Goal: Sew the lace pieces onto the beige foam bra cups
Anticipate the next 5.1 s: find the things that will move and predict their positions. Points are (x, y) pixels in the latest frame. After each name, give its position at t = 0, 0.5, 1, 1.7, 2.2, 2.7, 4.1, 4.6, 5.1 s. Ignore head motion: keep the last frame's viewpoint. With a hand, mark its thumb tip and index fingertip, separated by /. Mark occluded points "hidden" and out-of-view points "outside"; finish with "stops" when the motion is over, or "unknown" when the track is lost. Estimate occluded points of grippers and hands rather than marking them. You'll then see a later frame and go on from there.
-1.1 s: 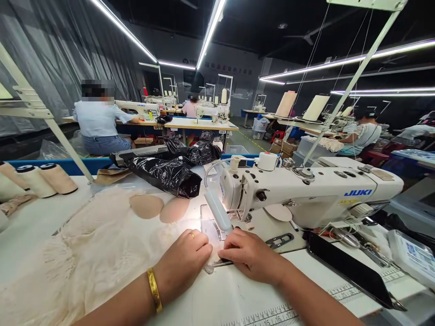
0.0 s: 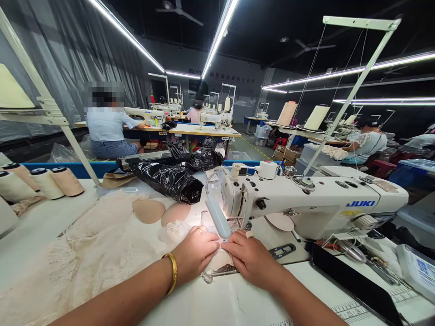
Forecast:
beige foam bra cup with lace layer: (209, 241) (201, 230) (192, 221) (197, 314) outside outside (221, 267) (219, 267) (220, 255)
right hand: (235, 253)/(221, 251) (237, 250)/(222, 247) (235, 251)/(223, 253) (226, 325)/(231, 286) outside/(225, 282) outside/(227, 279) (239, 246)/(226, 251) unknown

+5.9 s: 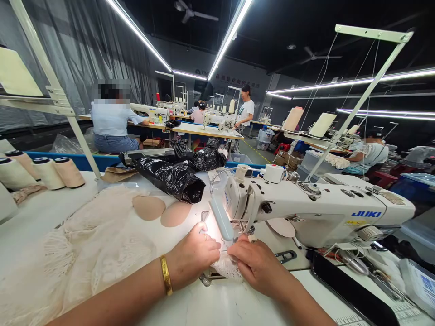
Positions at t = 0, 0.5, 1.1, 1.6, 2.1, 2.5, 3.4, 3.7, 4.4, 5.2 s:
beige foam bra cup with lace layer: (221, 254) (224, 251) (217, 252) (219, 257) (220, 251) (219, 248) (221, 246) (220, 244) (211, 230) (208, 219)
left hand: (206, 250)/(207, 262) (214, 247)/(214, 260) (214, 269)/(218, 259) (208, 268)/(213, 263) (202, 258)/(207, 265) (204, 255)/(207, 263) (205, 255)/(209, 263) (207, 257)/(213, 263) (215, 249)/(220, 255) outside
right hand: (243, 258)/(233, 263) (245, 244)/(235, 244) (231, 264)/(220, 250) (240, 252)/(226, 252) (241, 252)/(227, 251) (243, 252)/(227, 248) (246, 239)/(238, 238) (243, 247)/(234, 249) (238, 252)/(228, 255) (225, 264)/(217, 263)

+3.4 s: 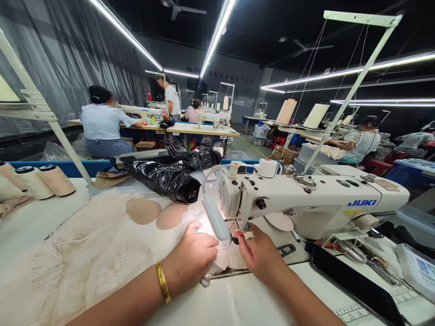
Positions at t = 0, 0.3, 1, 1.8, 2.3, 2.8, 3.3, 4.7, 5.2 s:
beige foam bra cup with lace layer: (217, 246) (216, 244) (207, 231) (203, 219) stops
beige foam bra cup: (171, 216) (171, 216) (171, 216) (171, 216) (171, 216) (170, 214) (175, 258) (202, 251) (210, 256)
sheer cream lace piece: hidden hidden hidden (89, 308) outside (170, 292) (175, 312) (181, 242) (185, 247)
left hand: (203, 256)/(206, 264) (204, 258)/(211, 263) (212, 250)/(217, 255) outside (103, 304)/(107, 320) (172, 224)/(173, 216) (154, 254)/(156, 256) (184, 269)/(188, 280) (203, 260)/(203, 271)
right hand: (243, 237)/(235, 236) (241, 245)/(232, 248) (236, 251)/(226, 254) (223, 264)/(215, 263) (169, 320)/outside (190, 264)/(196, 279) (202, 254)/(196, 267) (216, 262)/(213, 276) (234, 260)/(216, 265)

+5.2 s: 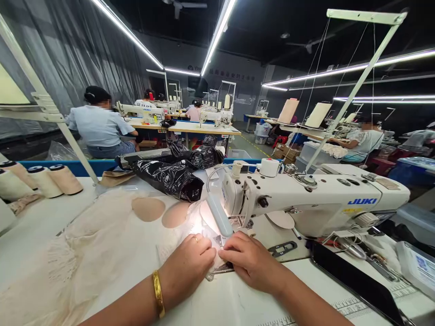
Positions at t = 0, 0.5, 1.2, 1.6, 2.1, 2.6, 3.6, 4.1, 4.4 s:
beige foam bra cup: (213, 252) (214, 246) (209, 229) (206, 222) (196, 270) outside outside outside outside
sheer cream lace piece: (190, 243) (192, 236) (200, 221) (202, 218) (194, 255) (164, 302) outside outside outside
left hand: (207, 256)/(207, 265) (215, 250)/(215, 257) (217, 241)/(220, 243) (215, 237)/(215, 238) (181, 270)/(192, 250) outside/(179, 315) outside/(190, 316) (178, 306)/(186, 288) (178, 307)/(188, 296)
right hand: (237, 256)/(219, 260) (237, 255)/(221, 255) (236, 249)/(225, 249) (236, 248)/(225, 247) (204, 264)/(207, 246) outside unknown

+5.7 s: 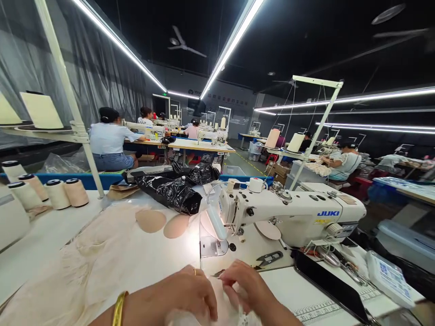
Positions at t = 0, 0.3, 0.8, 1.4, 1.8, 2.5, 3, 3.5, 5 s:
beige foam bra cup: (223, 297) (219, 272) (221, 268) (222, 265) (220, 261) (218, 254) (215, 248) stops
sheer cream lace piece: (224, 310) (214, 289) (219, 284) (219, 281) (218, 278) (215, 271) (215, 258) (216, 254) (219, 249)
left hand: outside/(200, 319) (202, 290)/(206, 295) (202, 290)/(211, 292) (201, 284)/(210, 286) (201, 280)/(211, 282) (201, 270)/(210, 271) (211, 260)/(214, 260) (207, 261)/(213, 259) (207, 254)/(215, 258)
right hand: (227, 286)/(218, 277) (234, 256)/(224, 263) (232, 256)/(223, 260) (234, 253)/(224, 256) (237, 253)/(225, 256) (236, 258)/(229, 267) (239, 245)/(229, 244) (238, 248)/(229, 246) (230, 252)/(222, 251)

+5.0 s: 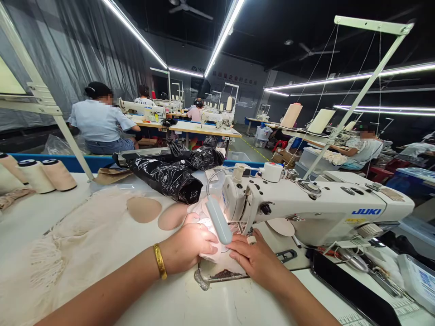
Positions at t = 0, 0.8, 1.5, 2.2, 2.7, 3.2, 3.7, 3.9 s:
beige foam bra cup with lace layer: hidden hidden hidden hidden hidden (204, 214) (205, 197) (183, 188)
beige foam bra cup: (217, 248) (214, 243) (214, 242) (215, 250) (213, 238) (210, 230) (207, 223) (207, 223)
sheer cream lace piece: (219, 254) (217, 251) (216, 249) (214, 253) (212, 240) (209, 233) (201, 225) (201, 225)
left hand: (206, 251)/(214, 257) (203, 248)/(212, 252) (203, 252)/(216, 252) (214, 271)/(207, 271) (215, 256)/(210, 260) (212, 202)/(211, 205) (207, 187)/(206, 182) (168, 189)/(170, 181)
right hand: (233, 251)/(224, 249) (240, 242)/(235, 243) (240, 242)/(236, 244) (233, 261)/(225, 265) (234, 255)/(224, 258) (232, 250)/(224, 245) (232, 249)/(223, 242) (232, 249)/(225, 247)

